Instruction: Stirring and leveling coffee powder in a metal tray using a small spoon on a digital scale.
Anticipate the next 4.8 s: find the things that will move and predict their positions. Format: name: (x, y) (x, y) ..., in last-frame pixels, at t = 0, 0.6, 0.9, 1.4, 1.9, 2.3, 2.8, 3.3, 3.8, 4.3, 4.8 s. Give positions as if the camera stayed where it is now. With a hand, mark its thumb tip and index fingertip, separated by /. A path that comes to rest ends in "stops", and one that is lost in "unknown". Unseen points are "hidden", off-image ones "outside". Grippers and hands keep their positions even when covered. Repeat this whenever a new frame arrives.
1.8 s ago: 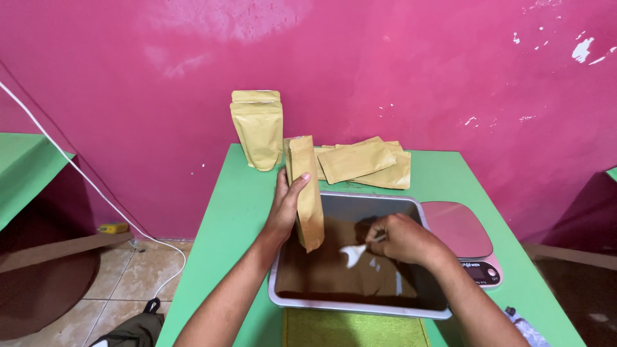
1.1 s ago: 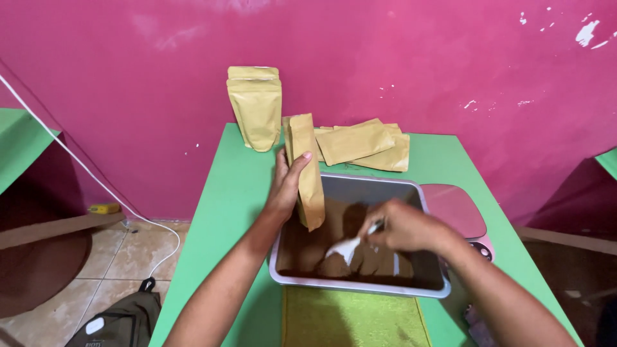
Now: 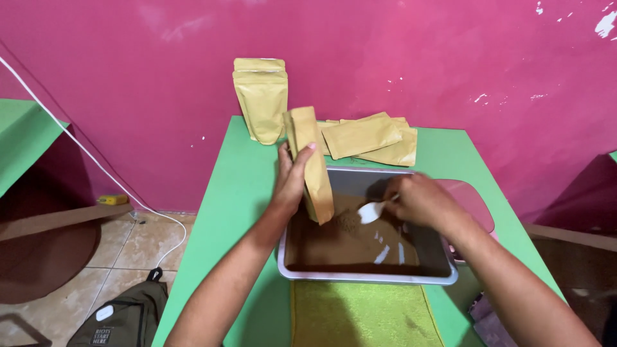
right hand: (384, 207)/(386, 202) (386, 218)/(383, 213) stops

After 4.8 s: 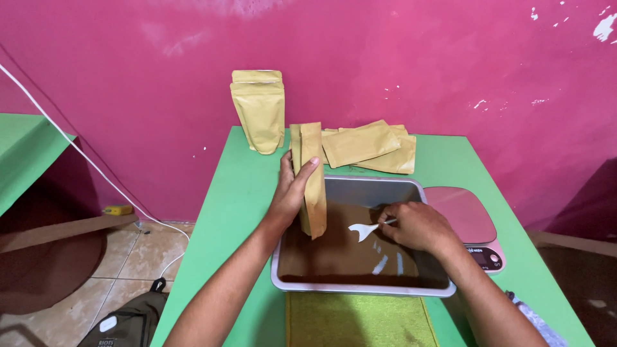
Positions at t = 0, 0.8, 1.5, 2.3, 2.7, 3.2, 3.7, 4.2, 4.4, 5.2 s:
white plastic spoon: (369, 228) (364, 208) (363, 209) (364, 209) (364, 209) (364, 209) (364, 209) (363, 209) (365, 209) (366, 216)
right hand: (379, 229)/(385, 223) (392, 214)/(380, 210) (390, 217)/(381, 211) (388, 218)/(382, 209) (390, 219)/(383, 209) (390, 218)/(382, 210) (389, 217)/(382, 211) (391, 218)/(383, 211) (389, 220)/(379, 212) (384, 218)/(380, 215)

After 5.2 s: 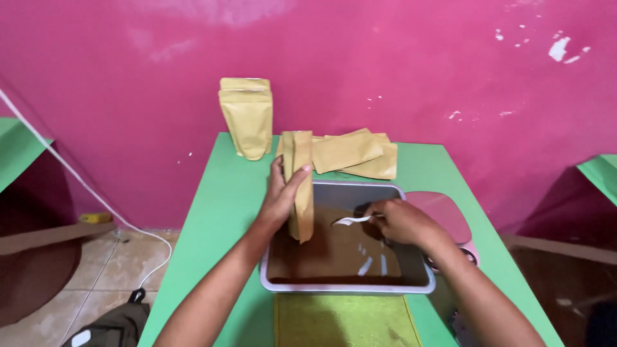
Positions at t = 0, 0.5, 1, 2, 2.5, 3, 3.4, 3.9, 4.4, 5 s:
kraft paper pouch: (300, 187) (290, 176) (291, 177) (300, 180) hidden hidden hidden (271, 162) (275, 166) (274, 168)
white plastic spoon: (354, 220) (336, 235) (351, 255) (356, 214) (358, 214) (358, 214) (358, 216) (358, 215) (356, 214) (365, 231)
left hand: (307, 164)/(284, 154) (280, 145)/(264, 151) (284, 145)/(264, 150) (308, 174)/(279, 140) (217, 187)/(248, 146) unknown
right hand: (371, 222)/(368, 219) (345, 236)/(340, 234) (344, 263)/(341, 265) (373, 216)/(372, 213) (374, 217)/(374, 214) (374, 216)/(375, 215) (373, 218)/(374, 218) (375, 217)/(374, 216) (374, 213)/(374, 211) (381, 233)/(378, 229)

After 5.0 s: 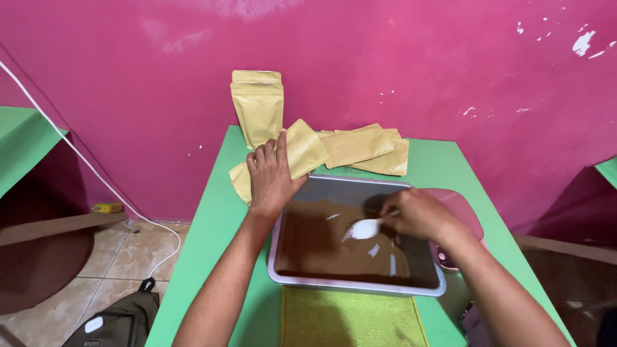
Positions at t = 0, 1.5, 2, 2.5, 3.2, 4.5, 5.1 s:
white plastic spoon: (371, 226) (357, 222) (362, 220) (366, 233) (368, 252) (324, 255) (316, 198)
left hand: (306, 175)/(282, 131) (309, 176)/(272, 132) stops
right hand: (387, 228)/(384, 224) (386, 215)/(381, 222) (383, 212)/(384, 212) (381, 228)/(378, 226) (368, 250)/(360, 251) (339, 256)/(345, 257) (325, 204)/(324, 201)

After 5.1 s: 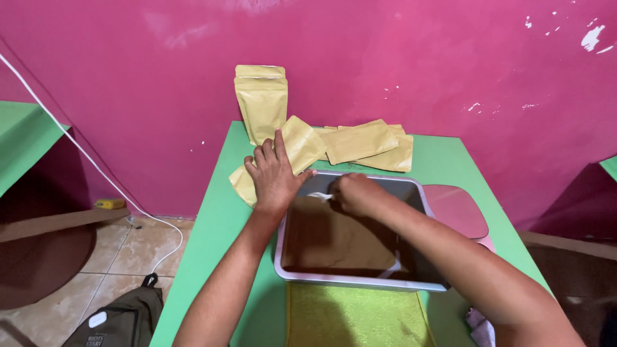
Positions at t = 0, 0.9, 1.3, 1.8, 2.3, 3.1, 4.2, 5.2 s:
kraft paper pouch: (280, 160) (279, 161) (271, 155) (291, 162) (294, 158) hidden (279, 165) (289, 137)
white plastic spoon: (323, 196) (370, 246) (377, 238) (377, 238) (377, 238) (377, 238) (377, 238) (380, 223)
left hand: (314, 176)/(278, 132) (315, 176)/(278, 132) (309, 169)/(268, 125) (324, 177)/(284, 138) (316, 178)/(288, 154) unknown
right hand: (333, 201)/(332, 199) (369, 250)/(360, 247) (518, 287)/(521, 269) outside outside outside (409, 258)/(403, 237) (395, 226)/(398, 222)

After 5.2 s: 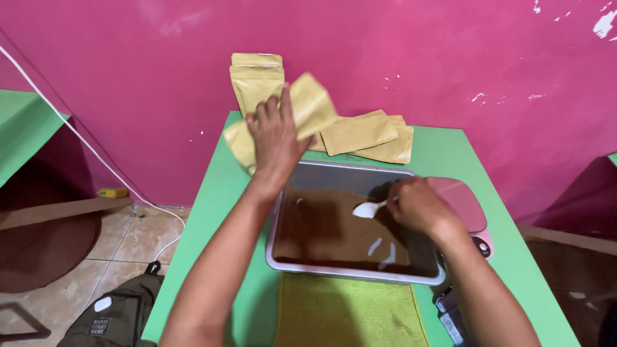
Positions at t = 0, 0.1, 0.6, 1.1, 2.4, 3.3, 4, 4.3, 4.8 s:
kraft paper pouch: (281, 121) (300, 102) (291, 136) (291, 136) (290, 136) (290, 136) (290, 135) stops
white plastic spoon: (371, 208) (359, 226) (352, 215) (374, 231) (375, 207) (386, 216) (358, 236) (375, 205) (365, 199)
left hand: (315, 141)/(288, 88) (324, 121)/(298, 69) (315, 144)/(288, 104) (310, 145)/(285, 109) stops
right hand: (384, 211)/(388, 207) (368, 226)/(368, 224) (373, 220)/(365, 224) (377, 228)/(380, 228) (385, 210)/(387, 207) (401, 213)/(400, 210) (362, 235)/(356, 233) (386, 205)/(385, 203) (384, 198)/(384, 194)

